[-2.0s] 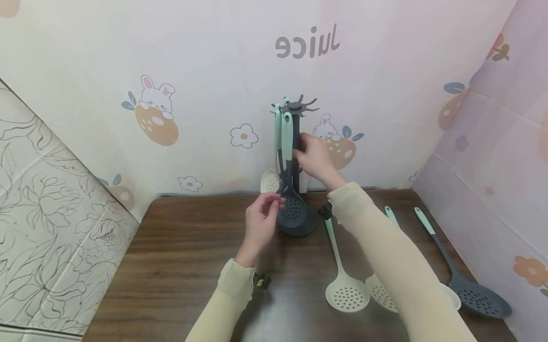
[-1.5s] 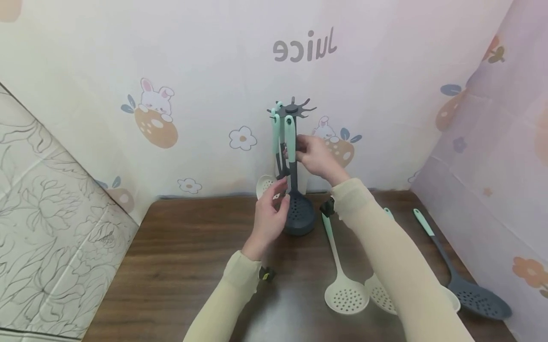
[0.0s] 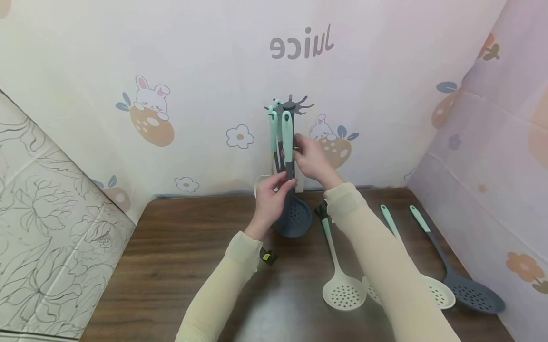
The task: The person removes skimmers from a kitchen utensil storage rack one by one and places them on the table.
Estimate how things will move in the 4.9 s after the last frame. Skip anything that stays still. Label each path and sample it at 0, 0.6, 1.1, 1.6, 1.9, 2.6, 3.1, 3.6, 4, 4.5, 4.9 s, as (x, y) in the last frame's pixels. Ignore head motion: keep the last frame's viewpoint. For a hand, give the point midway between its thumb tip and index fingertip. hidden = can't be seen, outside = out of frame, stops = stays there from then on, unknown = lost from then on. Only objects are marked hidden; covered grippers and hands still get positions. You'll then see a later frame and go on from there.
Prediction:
dark gray toothed skimmer with mint handle: (289, 176) (288, 177) (286, 178) (283, 180) (279, 183) (268, 198) (258, 209) (248, 225) (245, 232) (246, 243) (249, 247)
left hand: (303, 177) (302, 178) (299, 179) (298, 183) (294, 185) (282, 197) (271, 208) (259, 215) (256, 221) (256, 230) (259, 234)

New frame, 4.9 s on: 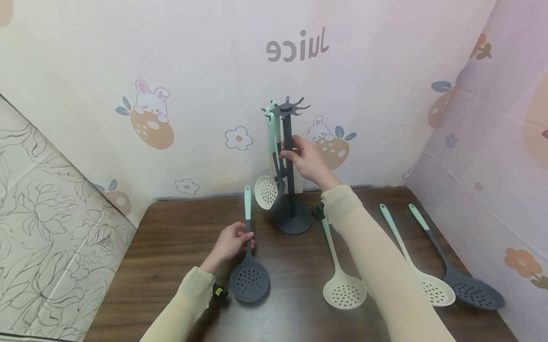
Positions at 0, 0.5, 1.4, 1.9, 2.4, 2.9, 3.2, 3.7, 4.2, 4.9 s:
dark gray toothed skimmer with mint handle: (248, 247) (253, 256) (252, 263) stops
left hand: (258, 234) (263, 242) (262, 253) (260, 256) stops

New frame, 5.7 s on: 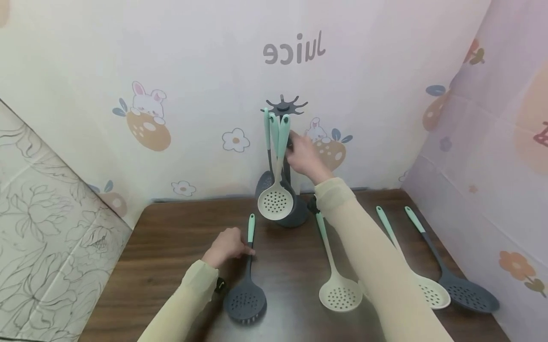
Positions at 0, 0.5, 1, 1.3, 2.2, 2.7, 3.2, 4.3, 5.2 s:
white skimmer with mint handle: (279, 170) (279, 170) (279, 170) (272, 174) (273, 177) (270, 178) (269, 181) (254, 194) (250, 212)
left hand: (257, 254) (270, 194) (284, 172) (287, 171) (291, 176) (292, 178) (293, 179) (283, 187) (264, 206)

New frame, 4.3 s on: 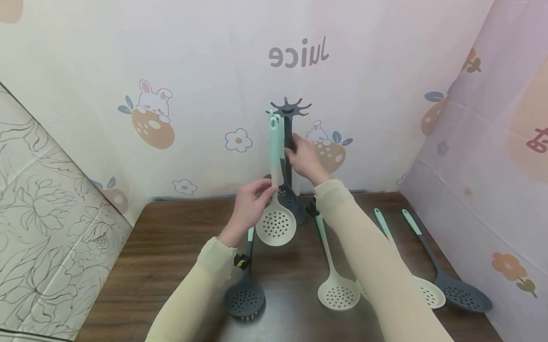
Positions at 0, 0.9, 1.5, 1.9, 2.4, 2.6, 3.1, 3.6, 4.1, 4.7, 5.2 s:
white skimmer with mint handle: (275, 184) (258, 205) (246, 225) (235, 234) (216, 251) (210, 252) (203, 257) (207, 265) (210, 268) stops
left hand: (285, 187) (266, 205) (255, 222) (244, 231) (225, 245) (219, 247) (213, 250) (217, 258) (220, 262) stops

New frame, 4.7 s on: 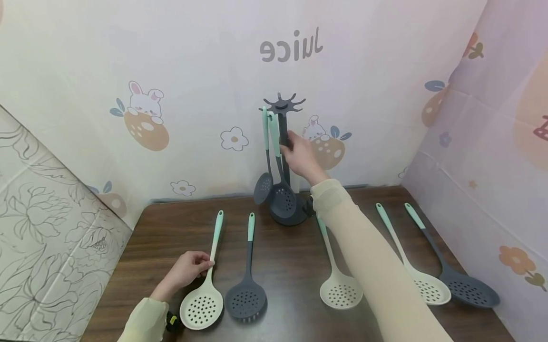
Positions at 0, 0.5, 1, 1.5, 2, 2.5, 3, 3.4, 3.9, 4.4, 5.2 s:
white skimmer with mint handle: (210, 271) (211, 270) (209, 269) (207, 271) (209, 269) (209, 269) (209, 269) (210, 269) (208, 270) (209, 272) (210, 311)
left hand: (219, 266) (221, 267) (219, 269) (217, 267) (220, 266) (219, 269) (220, 269) (219, 269) (219, 269) (220, 258) (268, 205)

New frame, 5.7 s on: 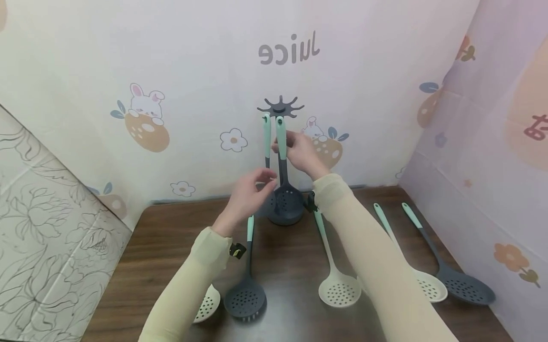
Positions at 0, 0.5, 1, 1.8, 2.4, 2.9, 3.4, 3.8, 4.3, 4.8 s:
dark gray round skimmer with mint handle: (284, 174) (284, 174) (285, 173) (283, 174) (285, 176) (285, 178) (285, 180) (284, 182) (281, 191) (268, 197)
left hand: (284, 179) (287, 174) (292, 174) (297, 177) (299, 181) (299, 183) (299, 184) (299, 186) (295, 195) (281, 200)

